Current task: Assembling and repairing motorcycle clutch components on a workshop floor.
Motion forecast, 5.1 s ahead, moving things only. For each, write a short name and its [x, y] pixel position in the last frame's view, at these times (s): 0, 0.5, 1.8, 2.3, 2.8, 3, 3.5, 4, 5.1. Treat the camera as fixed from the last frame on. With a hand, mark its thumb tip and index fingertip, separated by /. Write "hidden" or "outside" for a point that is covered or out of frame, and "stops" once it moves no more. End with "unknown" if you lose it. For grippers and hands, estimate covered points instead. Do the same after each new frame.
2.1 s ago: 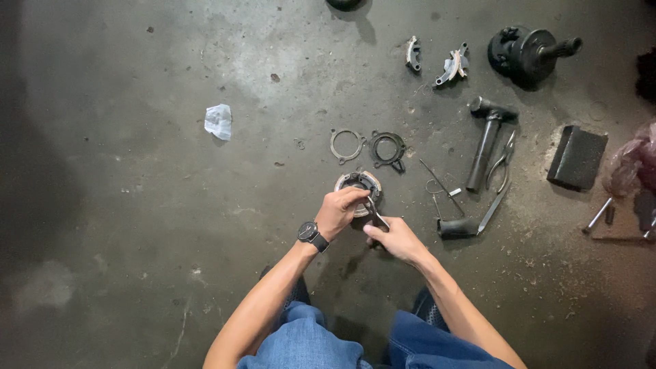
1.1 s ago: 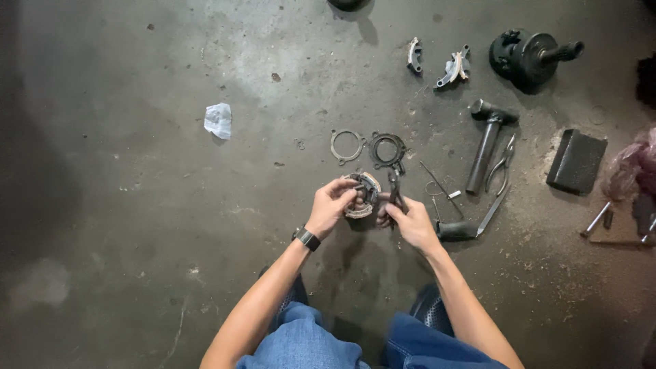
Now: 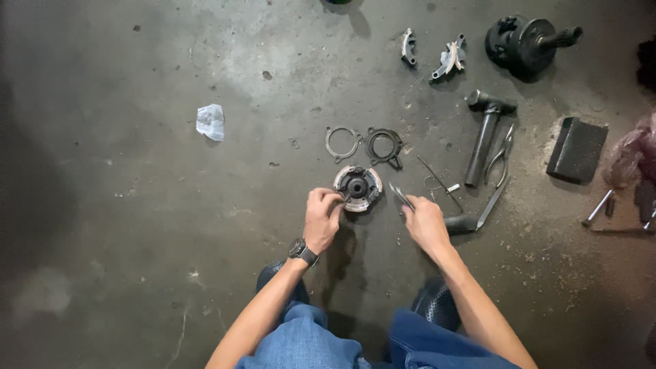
round clutch assembly with shoes: [357, 189] [358, 185] [355, 184] [348, 173] [348, 177] [349, 180] [355, 178] [353, 177] [352, 173]
slip-joint pliers: [404, 201] [400, 195] [389, 202] [400, 162] [399, 203] [389, 217] [376, 204] [370, 202] [368, 205]
small black spring: [394, 164] [394, 164] [394, 164] [386, 179] [379, 195] hidden hidden hidden hidden
left hand: [340, 207]/[339, 199] [362, 201]/[363, 193] [345, 204]/[331, 185] [342, 177]/[338, 163] [344, 174]/[350, 167] [337, 172]/[341, 165] [345, 167]/[348, 158] [350, 179]/[353, 169] [352, 187]/[361, 178]
right hand: [405, 206]/[406, 198] [393, 193]/[395, 185] [382, 193]/[377, 186] [394, 156]/[402, 154] [395, 199]/[395, 193] [388, 225]/[390, 217] [376, 211]/[364, 210] [366, 209]/[366, 212] [358, 220]/[361, 223]

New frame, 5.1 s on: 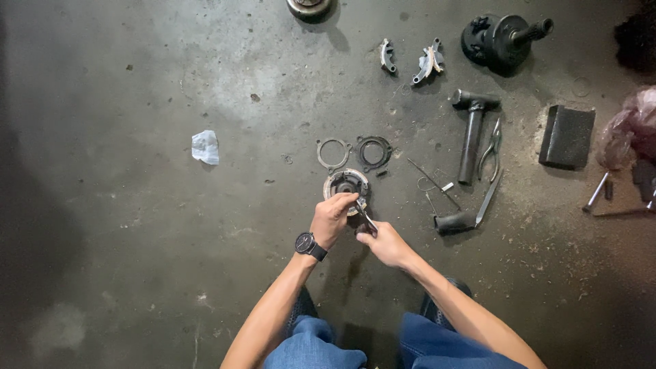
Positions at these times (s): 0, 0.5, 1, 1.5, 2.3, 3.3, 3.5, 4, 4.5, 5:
slip-joint pliers: [367, 220] [370, 216] [367, 220] [366, 221] [366, 222] [371, 224] [382, 200] [367, 193] [369, 198] [390, 216]
left hand: [348, 204]/[356, 195] [339, 191]/[345, 181] [344, 194]/[345, 182] [339, 193]/[342, 183] [349, 210]/[350, 201] [344, 202]/[345, 193] [345, 201]/[349, 196] [350, 220]/[348, 212] [325, 210]/[323, 207] [348, 208]/[348, 200]
right hand: [359, 236]/[362, 239] [368, 220]/[366, 233] [364, 225]/[364, 240] [362, 225]/[358, 239] [365, 230]/[370, 241] [369, 227]/[368, 235] [371, 215]/[366, 205] [363, 207]/[359, 201] [371, 209]/[370, 196] [380, 216]/[382, 207]

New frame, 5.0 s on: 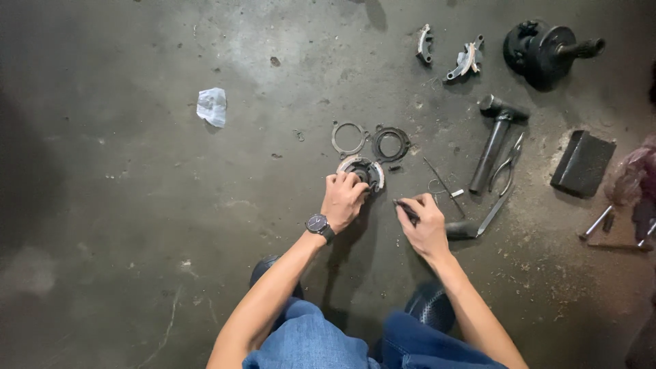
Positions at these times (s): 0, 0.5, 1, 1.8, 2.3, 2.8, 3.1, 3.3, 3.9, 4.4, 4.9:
slip-joint pliers: [409, 210] [396, 193] [397, 183] [409, 166] [413, 207] [417, 212] [368, 215] stops
small black spring: [395, 168] [395, 168] [397, 167] [400, 166] [403, 196] [378, 226] hidden hidden hidden hidden hidden
left hand: [364, 195]/[366, 187] [365, 192]/[369, 183] [354, 195]/[350, 184] [370, 185]/[371, 173] [365, 186]/[363, 175] [339, 182]/[343, 170] [342, 185]/[348, 174] [344, 186]/[351, 176] [350, 199]/[357, 188] [354, 195]/[361, 187] [355, 195]/[362, 186]
right hand: [399, 208]/[402, 200] [383, 179]/[383, 175] [389, 170]/[389, 173] [404, 171]/[409, 165] [420, 204]/[419, 199] [391, 220]/[384, 214] [366, 222]/[362, 223] [365, 222]/[368, 231] [366, 221]/[375, 234] [359, 228]/[359, 226] [364, 220]/[361, 230]

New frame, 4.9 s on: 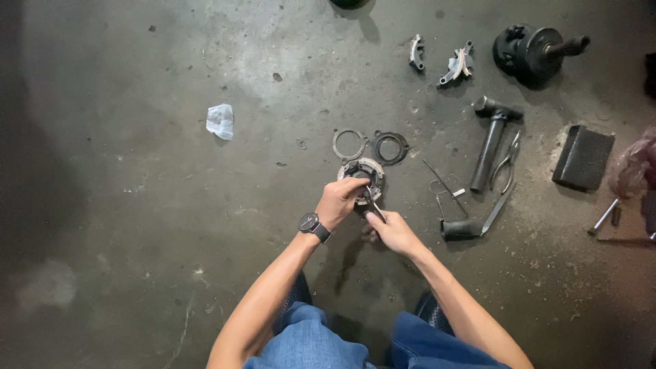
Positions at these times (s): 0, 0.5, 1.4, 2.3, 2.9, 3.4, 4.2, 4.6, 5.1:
slip-joint pliers: [374, 207] [380, 203] [374, 206] [376, 189] [390, 171] [391, 169] [418, 200] [415, 191] [395, 187]
left hand: [360, 189]/[366, 180] [350, 180]/[349, 170] [356, 186]/[360, 175] [357, 173]/[365, 163] [357, 165]/[359, 160] [373, 188]/[371, 183] [365, 202]/[365, 194] stops
right hand: [370, 216]/[368, 227] [379, 209]/[369, 219] [372, 210]/[378, 223] [368, 202]/[369, 210] [385, 186]/[377, 179] [385, 183]/[381, 179] [418, 204]/[418, 192] [401, 185]/[402, 181] [381, 180]/[382, 177]

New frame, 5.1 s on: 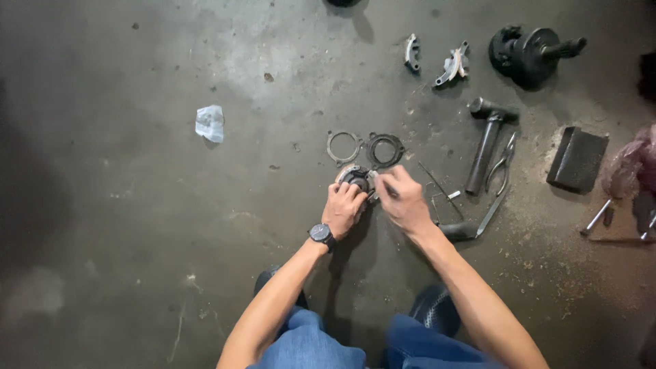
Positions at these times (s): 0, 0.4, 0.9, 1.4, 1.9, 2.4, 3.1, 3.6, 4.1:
round clutch assembly with shoes: [357, 184] [361, 184] [365, 186] [366, 183] [367, 184] [371, 189] [377, 186] stops
slip-joint pliers: [391, 191] [403, 192] [397, 208] [416, 167] [453, 135] stops
thin metal hook rod: [443, 191] [443, 191] [443, 191] [443, 191] [439, 163] hidden hidden [565, 233] [410, 191]
left hand: [363, 204]/[365, 197] [365, 208]/[361, 185] [360, 210]/[356, 165] [359, 209]/[356, 163] [365, 208]/[354, 165] [366, 214]/[360, 166] [369, 213]/[362, 169] [369, 216]/[361, 173] [344, 193]/[343, 174]
right hand: [376, 183]/[377, 180] [386, 181]/[386, 174] [378, 194]/[380, 188] [407, 154]/[406, 169] [436, 175]/[443, 171] [452, 157]/[455, 159] [432, 188]/[445, 188] [554, 245]/[553, 242] [407, 188]/[406, 181]

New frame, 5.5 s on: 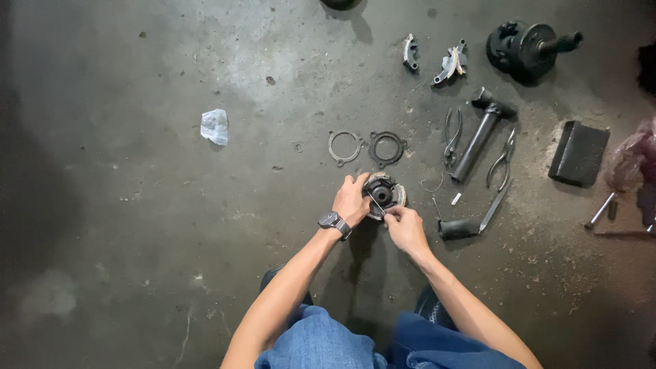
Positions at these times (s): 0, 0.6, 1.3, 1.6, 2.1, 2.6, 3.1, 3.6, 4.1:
thin metal hook rod: [378, 205] [375, 208] [384, 197] [399, 192] [426, 183] [387, 193] [382, 206] stops
left hand: [367, 199]/[367, 173] [368, 195]/[369, 176] [372, 197]/[365, 181] [368, 192]/[366, 177] [372, 227]/[394, 177] [374, 211]/[360, 192] [368, 211]/[360, 190] [370, 202]/[361, 176] [370, 200]/[362, 175]
right hand: [389, 215]/[386, 213] [377, 223]/[375, 219] [395, 202]/[394, 201] [378, 190]/[382, 188] [437, 189]/[442, 187] [399, 199]/[404, 194] [391, 218]/[392, 215] [394, 209]/[395, 205] [393, 214]/[395, 209]

